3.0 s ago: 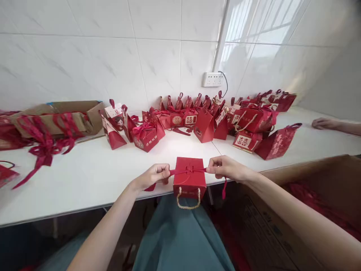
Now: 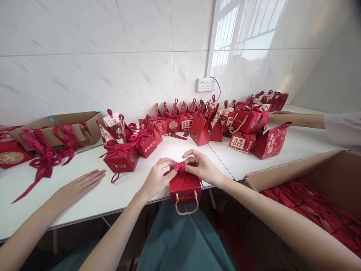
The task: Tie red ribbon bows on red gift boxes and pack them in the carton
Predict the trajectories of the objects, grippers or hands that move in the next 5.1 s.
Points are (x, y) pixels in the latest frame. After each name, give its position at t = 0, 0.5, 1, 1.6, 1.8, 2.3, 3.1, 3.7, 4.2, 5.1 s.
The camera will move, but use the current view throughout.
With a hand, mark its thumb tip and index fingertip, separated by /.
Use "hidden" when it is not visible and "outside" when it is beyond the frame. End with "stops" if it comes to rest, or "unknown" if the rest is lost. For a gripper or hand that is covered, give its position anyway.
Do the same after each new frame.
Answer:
left hand: (177, 168)/(178, 170) (179, 173)/(181, 175) (183, 171)/(182, 175) (184, 171)/(179, 177) (187, 174)/(182, 174) (186, 171)/(180, 173) (186, 171)/(182, 174) (183, 167)/(189, 167) (183, 165)/(188, 167) (175, 165)/(178, 171)
right hand: (180, 168)/(184, 160) (190, 170)/(189, 169) (189, 170)/(188, 170) (188, 168)/(188, 166) (187, 166)/(186, 167) (187, 167)/(186, 167) (188, 166)/(189, 164) (190, 163)/(188, 165) (193, 166)/(188, 168) (194, 162)/(196, 166)

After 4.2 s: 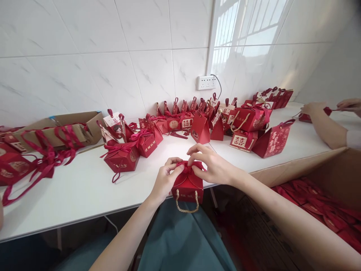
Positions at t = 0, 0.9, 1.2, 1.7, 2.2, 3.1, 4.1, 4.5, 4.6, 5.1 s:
red gift box with gold rope handles and ribbon: (188, 183) (185, 180) (184, 178) (183, 178) (182, 178) (183, 178) (189, 183) (188, 177) (189, 178) (183, 177)
left hand: (184, 164)/(188, 167) (175, 165)/(178, 171) (174, 166)/(176, 168) (175, 168)/(173, 177) (174, 171)/(174, 178) (172, 170)/(168, 178) (188, 175)/(187, 172) (189, 176)/(188, 169) (189, 176)/(189, 168) (170, 173)/(166, 171)
right hand: (193, 166)/(189, 168) (194, 162)/(196, 165) (195, 161)/(196, 165) (185, 157)/(198, 181) (185, 167)/(194, 175) (193, 171)/(202, 173) (179, 160)/(188, 164) (183, 155)/(185, 155) (189, 154)/(191, 154) (189, 170)/(198, 172)

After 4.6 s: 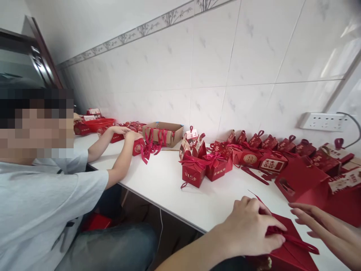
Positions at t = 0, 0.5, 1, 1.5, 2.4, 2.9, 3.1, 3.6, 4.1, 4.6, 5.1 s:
red gift box with gold rope handles and ribbon: (285, 245) (278, 237) (280, 237) (281, 237) (283, 246) (283, 243) (282, 243) (279, 240) (280, 240) (282, 241) (284, 241)
left hand: (289, 242)/(287, 229) (258, 217)/(247, 209) (263, 214)/(249, 222) (261, 214)/(249, 222) (277, 223)/(282, 228) (278, 228)/(283, 233) (277, 227)/(282, 233) (262, 213)/(256, 206) (256, 211)/(245, 220) (261, 213)/(248, 221) (261, 213)/(248, 222)
right hand: (291, 210)/(285, 208) (297, 235)/(308, 248) (299, 235)/(325, 269) (306, 235)/(325, 267) (263, 199)/(263, 204) (257, 199)/(257, 201) (256, 197)/(258, 200) (280, 190)/(278, 202) (291, 202)/(293, 207) (307, 234)/(319, 257) (313, 239)/(325, 260)

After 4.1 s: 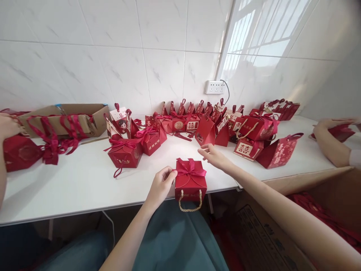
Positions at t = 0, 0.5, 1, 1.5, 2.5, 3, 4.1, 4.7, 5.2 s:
red gift box with gold rope handles and ribbon: (190, 180) (190, 180) (192, 179) (191, 181) (194, 184) (223, 135) (212, 154) (200, 165) (180, 172)
left hand: (176, 169)/(170, 180) (179, 168)/(172, 179) (179, 168)/(172, 180) (171, 166)/(173, 161) (166, 157)/(166, 158) (185, 172)/(186, 174) (220, 235)/(236, 242) (207, 184)/(181, 153) (158, 162)/(160, 160)
right hand: (197, 150)/(199, 153) (200, 168)/(207, 177) (203, 169)/(209, 177) (204, 201)/(198, 159) (208, 199)/(197, 162) (255, 126)/(225, 135) (229, 163)/(228, 140) (212, 193)/(217, 167) (198, 195)/(200, 163)

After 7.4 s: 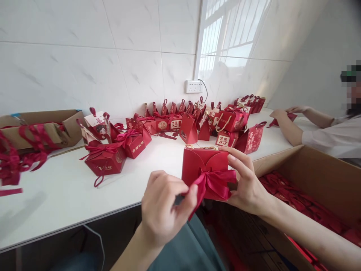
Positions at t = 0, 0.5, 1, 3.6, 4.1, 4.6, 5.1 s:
red gift box with gold rope handles and ribbon: (205, 174) (287, 161) outside hidden hidden hidden hidden
red gift box with red cord handles and ribbon: (106, 160) (106, 160) (106, 160) (106, 160) (116, 167) (178, 174) (178, 172)
left hand: (189, 181)/(187, 192) (200, 176)/(195, 163) (191, 178)/(196, 165) (110, 158)/(94, 154) (123, 167)/(91, 162) (172, 177)/(154, 164) (149, 163)/(145, 170)
right hand: (210, 187)/(230, 156) (282, 177)/(325, 144) outside unknown

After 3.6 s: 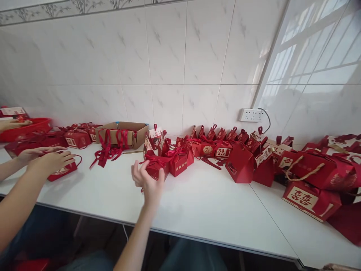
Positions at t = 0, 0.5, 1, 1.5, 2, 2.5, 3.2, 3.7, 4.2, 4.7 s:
red gift box with red cord handles and ribbon: (156, 168) (161, 177) (220, 217) (221, 213) (227, 210) (244, 224) (235, 223) (226, 217) (232, 226) (232, 225)
left hand: (162, 170)/(153, 162) (168, 181)/(147, 167) (219, 221)/(197, 192) (194, 189)/(188, 194) (168, 162)/(167, 165) (222, 140)/(227, 149) (205, 168)/(208, 160) (217, 206)/(209, 203) (221, 224)/(206, 219) (225, 212)/(218, 219)

